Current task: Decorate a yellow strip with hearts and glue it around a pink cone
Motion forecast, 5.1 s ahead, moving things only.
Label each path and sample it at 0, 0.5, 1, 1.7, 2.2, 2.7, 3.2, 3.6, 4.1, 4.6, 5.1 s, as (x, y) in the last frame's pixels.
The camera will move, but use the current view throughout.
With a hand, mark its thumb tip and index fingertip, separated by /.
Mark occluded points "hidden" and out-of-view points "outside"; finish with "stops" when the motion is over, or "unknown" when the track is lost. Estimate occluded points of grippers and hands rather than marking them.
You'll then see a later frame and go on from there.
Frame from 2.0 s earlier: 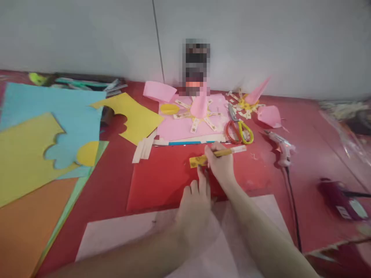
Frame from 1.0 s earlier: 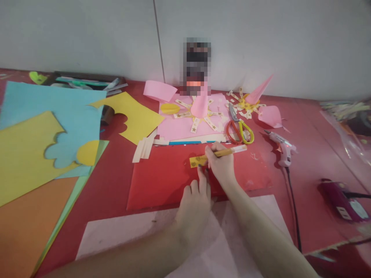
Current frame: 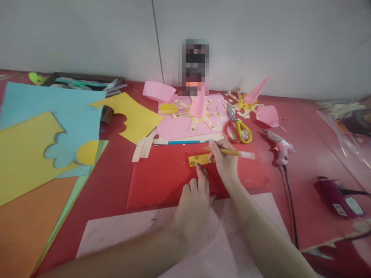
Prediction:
orange pen with clear cap: (230, 152) (247, 160) (243, 163) (238, 161) (231, 154) (228, 157) (226, 158) (227, 157) (224, 156) (226, 157) (227, 156)
left hand: (209, 194)/(203, 176) (210, 193)/(206, 171) (209, 193)/(207, 172) (211, 193)/(211, 172) (211, 193)/(209, 175) (209, 194)/(204, 176) stops
right hand: (213, 142)/(212, 150) (234, 149)/(232, 147) (226, 153)/(228, 149) (224, 151)/(226, 148) (213, 147)/(205, 158) (211, 148)/(204, 157) (206, 152)/(212, 160) (209, 151)/(215, 161) (207, 151)/(213, 161) (207, 153)/(215, 163) (209, 151)/(216, 161)

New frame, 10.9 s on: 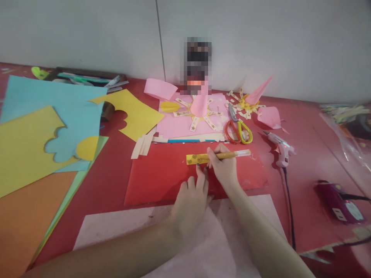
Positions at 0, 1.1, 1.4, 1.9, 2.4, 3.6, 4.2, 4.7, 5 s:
orange pen with clear cap: (227, 154) (227, 155) (226, 155) (227, 155) (225, 156) (242, 158) (231, 161) stops
right hand: (209, 149)/(215, 159) (209, 150)/(216, 159) (207, 152)/(214, 161) (209, 150)/(215, 159) (209, 152)/(215, 161) (234, 146)/(229, 143) (219, 152)/(221, 148) stops

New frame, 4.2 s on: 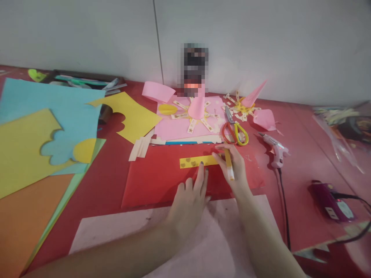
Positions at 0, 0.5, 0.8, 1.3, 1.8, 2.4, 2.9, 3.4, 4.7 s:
orange pen with clear cap: (228, 162) (228, 162) (227, 162) (226, 162) (233, 162) (225, 161) (223, 157) stops
right hand: (217, 153)/(218, 149) (217, 153)/(218, 149) (216, 152)/(217, 149) (215, 153)/(217, 150) (226, 148)/(222, 141) (207, 150)/(205, 153) (204, 151)/(211, 160) stops

